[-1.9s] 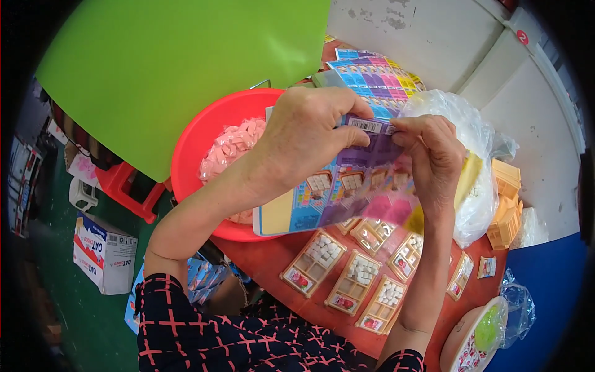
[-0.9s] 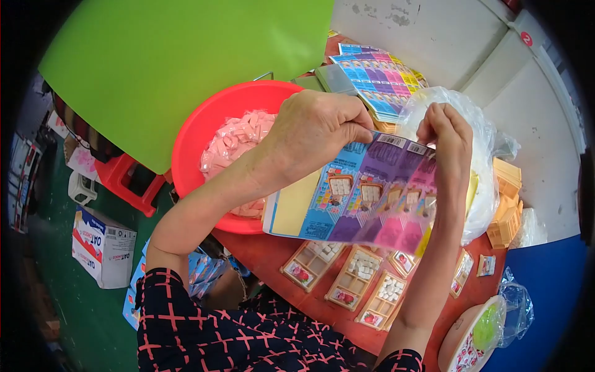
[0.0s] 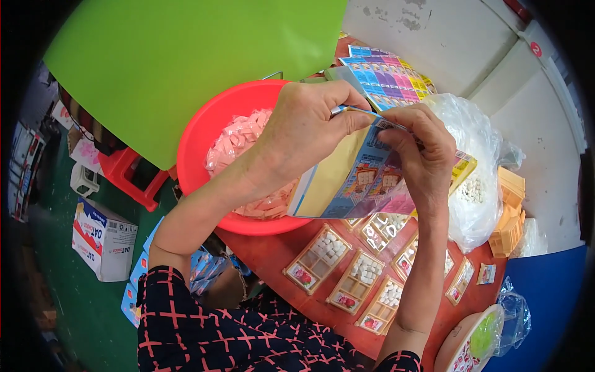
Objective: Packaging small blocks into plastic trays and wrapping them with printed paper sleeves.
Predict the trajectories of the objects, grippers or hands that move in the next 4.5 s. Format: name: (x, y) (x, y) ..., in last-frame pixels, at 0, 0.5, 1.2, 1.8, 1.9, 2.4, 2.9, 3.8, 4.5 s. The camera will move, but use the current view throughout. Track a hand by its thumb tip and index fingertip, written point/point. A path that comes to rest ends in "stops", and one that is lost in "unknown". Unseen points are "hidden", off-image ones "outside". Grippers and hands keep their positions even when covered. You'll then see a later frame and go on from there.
multicolored label sheet with yellow backing: (377, 169) (380, 179) (395, 148) (333, 63) (338, 63) (363, 96) stops
blue printed label strip: (363, 175) (377, 185) (428, 163) (435, 344) (432, 350) (430, 355) (421, 369) (411, 370) (402, 344)
plastic tray of white blocks: (402, 315) (402, 315) (402, 315) (402, 315) (402, 315) (402, 315) (404, 321) (416, 343) (416, 343)
left hand: (365, 120)/(362, 112) (377, 112)/(377, 117) (369, 76)/(361, 71) (295, 54)/(287, 49) (297, 49)/(287, 44) (414, 274)/(428, 267) (397, 317)/(413, 313) (404, 361)/(422, 333) (395, 340)/(403, 322)
right hand: (394, 132)/(389, 117) (396, 124)/(389, 103) (491, 185)/(492, 179) (446, 371)/(447, 365) outside/(442, 370) outside outside outside (413, 345)/(417, 354)

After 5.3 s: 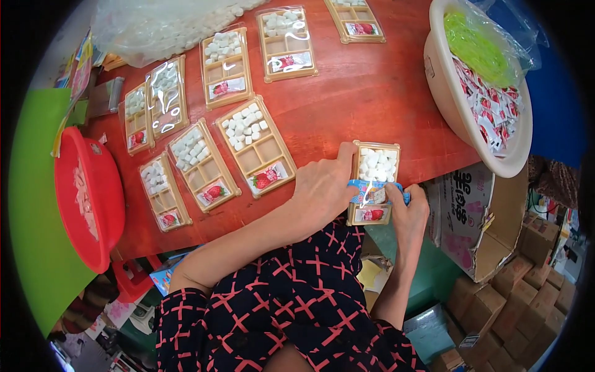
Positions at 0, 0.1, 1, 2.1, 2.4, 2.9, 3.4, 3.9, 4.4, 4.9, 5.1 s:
multicolored label sheet with yellow backing: (79, 84) (79, 84) (79, 84) (79, 84) (79, 84) (79, 84) (79, 84) (79, 84) (85, 80) (53, 109) (49, 121)
blue printed label strip: (374, 193) (373, 193) (379, 174) (344, 220) (343, 210) (335, 174) (327, 138) outside stops
plastic tray of white blocks: (375, 183) (374, 184) (385, 167) (339, 239) (343, 232) (347, 192) (312, 124) outside stops
purple printed label strip: hidden hidden hidden hidden hidden hidden hidden hidden hidden (43, 109) (34, 130)
left hand: (351, 189)/(345, 154) (351, 188)/(346, 155) (357, 174)/(351, 162) (331, 223)/(329, 214) (326, 211)/(322, 199) (309, 193)/(306, 183) (292, 156)/(290, 134) (79, 162)/(74, 150) (63, 131)/(62, 135) (28, 137)/(26, 136) unknown
right hand: (391, 185)/(402, 200) (389, 185)/(396, 200) (396, 176)/(414, 199) (341, 226)/(337, 211) (344, 218)/(339, 202) (325, 194)/(328, 177) (303, 135)/(302, 99) outside outside unknown

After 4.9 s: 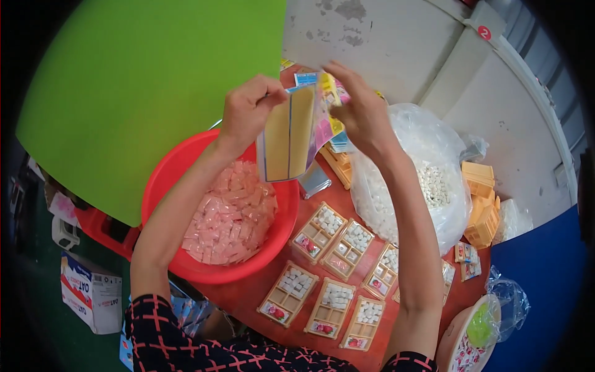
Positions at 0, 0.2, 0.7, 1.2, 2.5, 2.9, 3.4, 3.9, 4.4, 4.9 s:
multicolored label sheet with yellow backing: (302, 126) (290, 125) (316, 132) (316, 141) (284, 98) stops
plastic tray of white blocks: (447, 281) (447, 281) (447, 281) (447, 281) (447, 281) (432, 279) (416, 323) (414, 333) stops
purple printed label strip: (317, 126) (304, 126) (322, 126) (318, 137) (409, 358) outside outside outside outside outside
purple printed label strip: hidden (320, 124) hidden hidden (288, 97) stops
left hand: (276, 95)/(279, 92) (261, 99)/(261, 93) (307, 110)/(310, 106) (301, 112)/(307, 115) (411, 167)/(416, 164) (440, 258)/(439, 253) (421, 304)/(430, 300) (418, 331)/(431, 321) (413, 323)/(428, 313) (412, 339)/(428, 316)
right hand: (340, 106)/(334, 79) (316, 104)/(309, 88) (333, 110)/(328, 106) (342, 139)/(312, 115) outside outside outside outside outside outside

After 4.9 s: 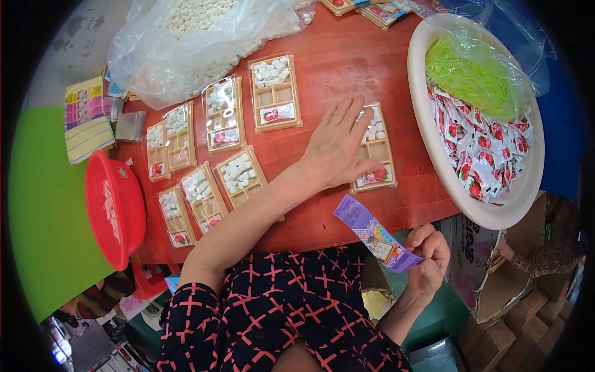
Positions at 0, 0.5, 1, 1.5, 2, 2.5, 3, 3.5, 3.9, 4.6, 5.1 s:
plastic tray of white blocks: (370, 149) (363, 166) (361, 165) (361, 165) (361, 165) (356, 184) (358, 219) (356, 236) (360, 229) (297, 180) (246, 270)
purple printed label strip: (377, 235) (379, 251) (361, 242) (362, 231) (363, 174) (355, 194) (353, 227) (352, 242) (354, 236) (298, 197) (238, 259)
left hand: (375, 160)/(369, 112) (366, 184)/(372, 128) (314, 192)/(337, 181) (344, 221)/(342, 182) (348, 162)/(333, 127) (342, 180)/(337, 152) (345, 214)/(349, 190) (348, 224)/(353, 201) (350, 227)/(357, 193) (290, 191)/(285, 180) (248, 238)/(246, 235)
right hand: (424, 266)/(425, 259) (438, 276)/(434, 265) (421, 266)/(424, 254) (397, 226)/(411, 229) (388, 162)/(410, 175) (377, 186)/(401, 198) (377, 227)/(391, 248) (374, 241)/(383, 260) (380, 233)/(395, 249) (333, 182)/(368, 197) (308, 262)/(319, 250)

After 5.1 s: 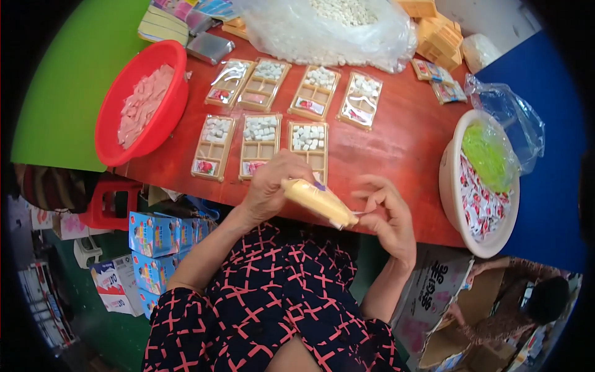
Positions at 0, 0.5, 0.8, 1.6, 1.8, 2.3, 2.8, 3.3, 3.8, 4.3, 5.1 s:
multicolored label sheet with yellow backing: (169, 19) (169, 19) (169, 19) (169, 19) (169, 19) (173, 9) (174, 18) (170, 21) (166, 40) (177, 38) (176, 37)
plastic tray of white blocks: (319, 202) (321, 214) (327, 201) (430, 88) (449, 91) (455, 113) stops
purple printed label strip: (321, 187) (328, 198) (333, 188) (426, 88) (450, 92) (455, 113) stops
purple printed label strip: hidden hidden hidden hidden hidden hidden (196, 17) (191, 25) (189, 22) (203, 25) (202, 29)
left hand: (309, 185)/(310, 181) (315, 198)/(319, 194) (321, 193)/(317, 183) (277, 106)/(272, 74) (174, 38)/(158, 29) (158, 12)/(153, 12) (127, 37)/(124, 35) (138, 19)/(137, 16) (138, 13)/(147, 13) (140, 7)/(150, 7) (149, 19)/(153, 22)
right hand: (359, 221)/(373, 214) (339, 200)/(329, 196) (342, 198)/(342, 176) (430, 85)/(438, 81) (441, 98)/(452, 97) (365, 51)/(364, 36) outside (170, 2)/(168, 0) (176, 11)/(139, 8) outside (168, 2)/(161, 3)

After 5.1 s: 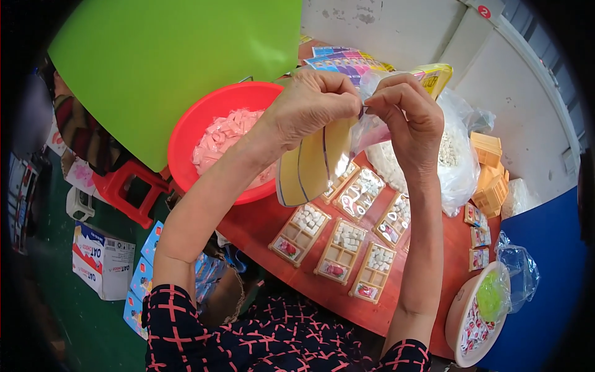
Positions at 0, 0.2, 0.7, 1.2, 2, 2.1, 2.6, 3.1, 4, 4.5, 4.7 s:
multicolored label sheet with yellow backing: (353, 139) (360, 148) (371, 166) (384, 161) (402, 192) (400, 186) (406, 181) (414, 208) (423, 148) (299, 73) (294, 86)
purple printed label strip: (361, 133) (370, 140) (377, 158) (388, 152) (397, 177) (393, 175) (395, 172) (398, 201) (428, 180) (452, 315) (442, 334)
left hand: (356, 109)/(354, 112) (368, 124)/(364, 125) (367, 105)/(372, 111) (378, 131)/(380, 132) (388, 139)/(380, 143) (392, 137)/(385, 141) (390, 129)/(387, 131) (393, 122)/(399, 137) (376, 92)/(369, 86) (269, 56)/(257, 55) (288, 59)/(272, 50)
right hand: (375, 102)/(374, 102) (379, 110)/(378, 109) (394, 127)/(382, 112) (403, 121)/(415, 109) (402, 135)/(412, 117) (408, 134)/(417, 116) (408, 134)/(415, 116) (416, 154)/(415, 137) (455, 199)/(469, 206) (466, 345)/(459, 346) (458, 356)/(452, 358)

